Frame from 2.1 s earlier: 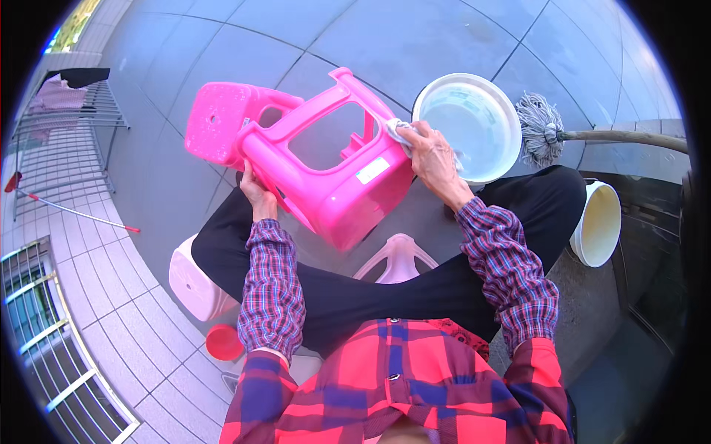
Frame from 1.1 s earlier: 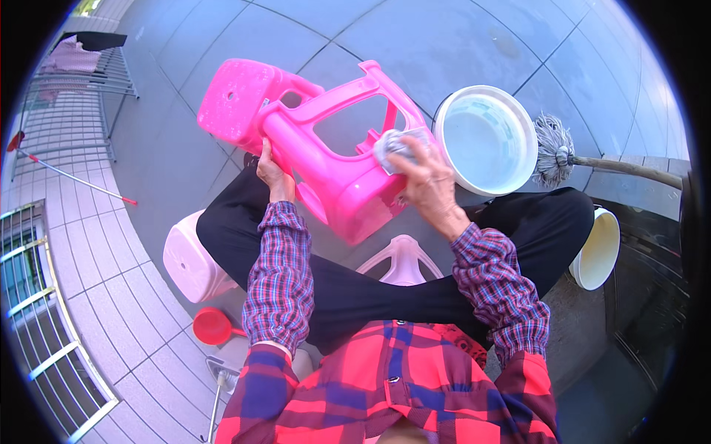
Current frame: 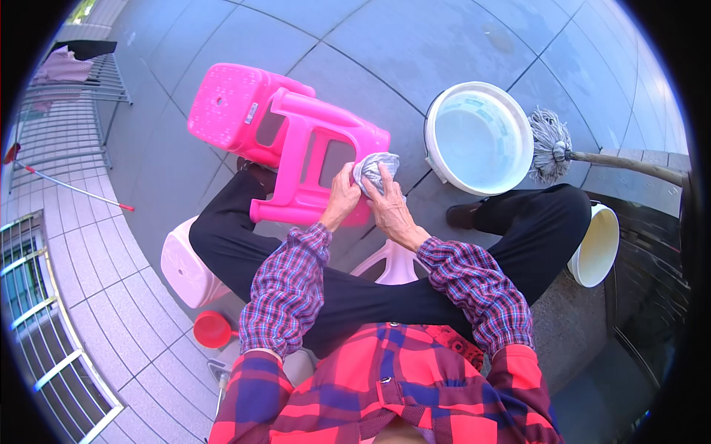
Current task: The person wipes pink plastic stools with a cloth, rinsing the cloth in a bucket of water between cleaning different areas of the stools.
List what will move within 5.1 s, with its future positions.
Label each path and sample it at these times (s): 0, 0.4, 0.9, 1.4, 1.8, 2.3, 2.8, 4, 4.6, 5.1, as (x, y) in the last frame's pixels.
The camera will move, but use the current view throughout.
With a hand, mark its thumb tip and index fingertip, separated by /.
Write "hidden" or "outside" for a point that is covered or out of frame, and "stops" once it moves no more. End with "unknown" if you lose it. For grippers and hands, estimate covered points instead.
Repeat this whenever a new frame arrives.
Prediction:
bright pink plastic stool: (322, 162) (337, 178) (366, 193) (346, 190) (353, 177) (354, 178) (340, 166) (340, 185) (354, 192) (350, 188)
grey-white cleaning cloth: (375, 170) (391, 146) (399, 111) (379, 133) (384, 180) (389, 113) (372, 169) (416, 152) (385, 168) (420, 189)
left hand: (361, 176)/(356, 162) (398, 201)/(383, 188) (395, 241)/(391, 221) (345, 210)/(328, 223) (322, 202)/(306, 222) (342, 215)/(322, 226) (330, 202)/(311, 219) (273, 181)/(290, 183) (294, 178)/(312, 182) (296, 164)/(294, 156)
right hand: (372, 196)/(367, 174) (397, 172)/(383, 145) (403, 110)/(400, 104) (375, 128)/(370, 120) (386, 216)/(371, 197) (384, 105)/(390, 105) (366, 193)/(354, 182) (414, 152)/(402, 141) (381, 167)/(372, 158) (414, 187)/(408, 176)

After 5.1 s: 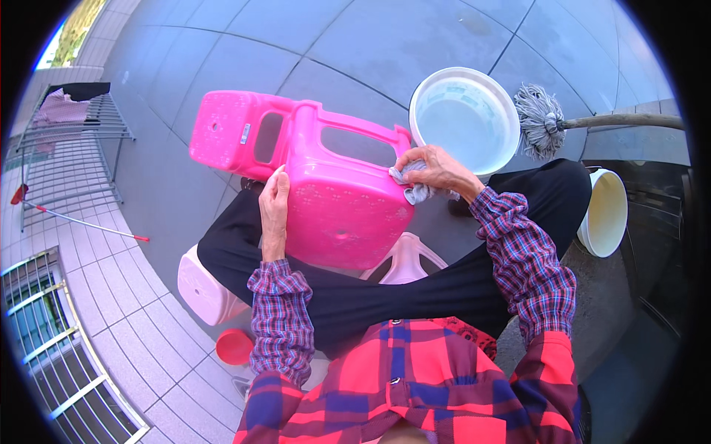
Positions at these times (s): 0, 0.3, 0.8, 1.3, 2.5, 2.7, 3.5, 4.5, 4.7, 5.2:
bright pink plastic stool: (344, 191) (349, 189) (350, 193) (345, 195) (344, 193) (347, 194) (335, 214) stops
grey-white cleaning cloth: (412, 181) (414, 172) (360, 164) (424, 203) (402, 203) (412, 181) (392, 220) (415, 186) (405, 190) (414, 215)
left hand: (289, 174)/(287, 168) (322, 181)/(288, 162) (343, 197)/(300, 171) (342, 204)/(299, 176) (312, 204)/(282, 176) (314, 213)/(285, 177) (293, 176)/(293, 178) (288, 168)/(284, 176) stops
right hand: (406, 180)/(400, 170) (407, 172)/(396, 146) (327, 140)/(330, 116) (402, 182)/(401, 170) (395, 188)/(397, 178) (408, 169)/(408, 160) (389, 209)/(387, 202) (400, 189)/(396, 178) (395, 186)/(392, 177) (410, 213)/(400, 204)

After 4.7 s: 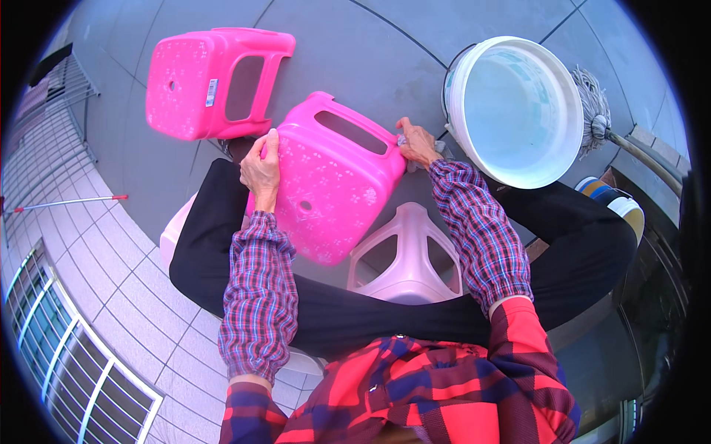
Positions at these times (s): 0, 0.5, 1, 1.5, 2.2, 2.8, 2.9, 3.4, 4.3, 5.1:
bright pink plastic stool: (328, 180) (329, 179) (328, 180) (322, 177) (338, 149) (326, 143) (327, 142) (334, 135) (340, 133) (308, 152)
grey-white cleaning cloth: (418, 151) (429, 197) (387, 161) (396, 161) (372, 154) (416, 125) (396, 170) (392, 93) (441, 136) (383, 134)
left hand: (275, 130)/(270, 135) (271, 127)/(267, 133) (265, 126)/(266, 134) (276, 116)/(284, 133) (263, 102)/(281, 100) (249, 102)/(267, 97) (250, 104)/(267, 100) (260, 98)/(274, 95) (272, 99)/(288, 94) (293, 107)/(389, 113)
right hand: (406, 144)/(403, 132) (423, 194)/(413, 181) (385, 173)/(384, 161) (397, 147)/(397, 134) (327, 178)/(319, 153) (407, 141)/(409, 116) (376, 188)/(372, 163) (379, 121)/(377, 96) (431, 136)/(440, 117) (392, 152)/(371, 141)

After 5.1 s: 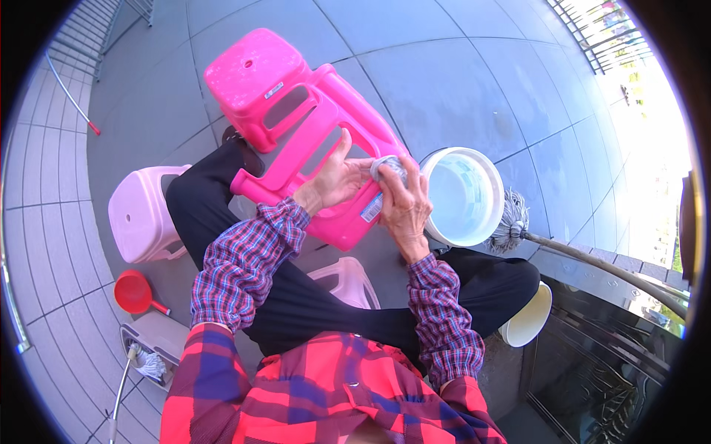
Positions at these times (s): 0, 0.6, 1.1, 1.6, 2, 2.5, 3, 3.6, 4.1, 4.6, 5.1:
bright pink plastic stool: (328, 164) (334, 160) (335, 144) (344, 149) (355, 131) (353, 143) (362, 146) (352, 144) (350, 170) (344, 179) (347, 180)
grey-white cleaning cloth: (388, 170) (388, 160) (382, 170) (375, 181) (432, 187) (373, 178) (430, 195) (416, 205) (379, 209) (419, 174) (440, 156)
left hand: (343, 129)/(388, 164) (360, 134)/(391, 171) (334, 110)/(355, 118) (340, 133)/(353, 139) (331, 165)/(337, 167) (343, 173)/(345, 173) (286, 151)/(303, 150) (267, 124)/(269, 111) (344, 173)/(336, 178) (367, 217)/(347, 210) (369, 213)/(344, 211)
right hand: (386, 184)/(380, 170) (380, 177)/(375, 166) (326, 253)/(321, 242) (373, 197)/(376, 186) (437, 171)/(438, 167) (380, 176)/(383, 171) (435, 161)/(433, 155) (409, 184)/(402, 173) (364, 192)/(369, 181) (420, 157)/(437, 151) (436, 155)/(445, 145)

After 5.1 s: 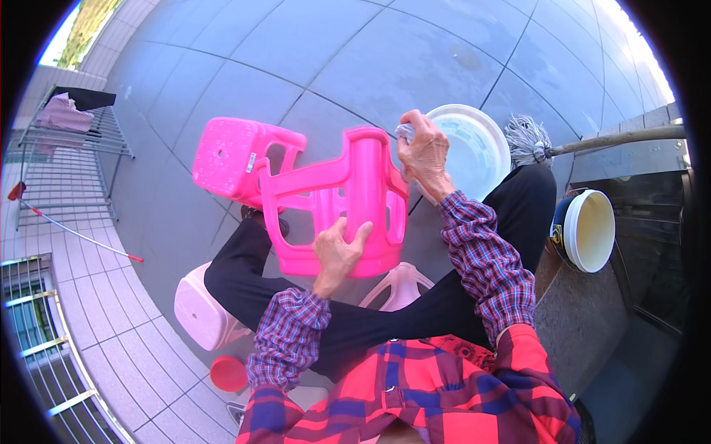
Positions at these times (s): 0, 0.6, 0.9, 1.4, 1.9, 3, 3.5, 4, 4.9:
bright pink plastic stool: (337, 206) (344, 221) (334, 203) (334, 200) (341, 211) (338, 197) (334, 199) (346, 218) (320, 201)
grey-white cleaning cloth: (404, 134) (394, 162) (397, 180) (360, 166) (382, 165) (398, 166) (398, 171) (370, 186) (351, 204)
left hand: (370, 224)/(350, 233) (389, 236)/(367, 242) (330, 214)/(323, 220) (323, 212)/(326, 215) (300, 213)/(311, 212) (267, 214)/(278, 213) (305, 200)/(265, 181) (326, 212)/(319, 205) (278, 221)/(264, 216)
right hand: (401, 136)/(402, 122) (388, 157)/(391, 142) (396, 166)/(397, 150) (354, 163)/(359, 130) (372, 172)/(375, 133) (397, 134)/(399, 122) (394, 131)/(395, 123) (358, 171)/(352, 142) (362, 189)/(363, 170)

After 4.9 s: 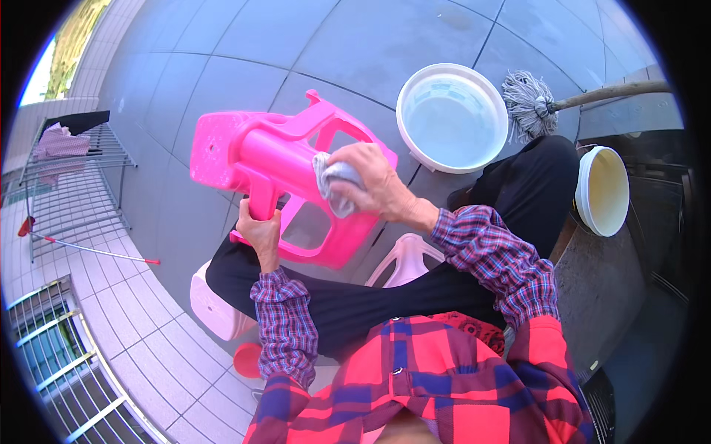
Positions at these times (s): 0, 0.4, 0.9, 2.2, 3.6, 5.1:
bright pink plastic stool: (313, 181) (313, 182) (337, 201) (340, 198) stops
grey-white cleaning cloth: (336, 182) (408, 149) (408, 180) (403, 185) (355, 214) (405, 159)
left hand: (274, 206)/(259, 204) (268, 211)/(254, 208) (283, 206)/(275, 193) (282, 183)/(293, 186) (297, 192)/(304, 203) (303, 195)/(312, 205)
right hand: (346, 165)/(344, 145) (400, 134)/(402, 129) (387, 178)/(380, 171) (392, 176)/(391, 169) (331, 193)/(331, 183) (392, 140)/(394, 135)

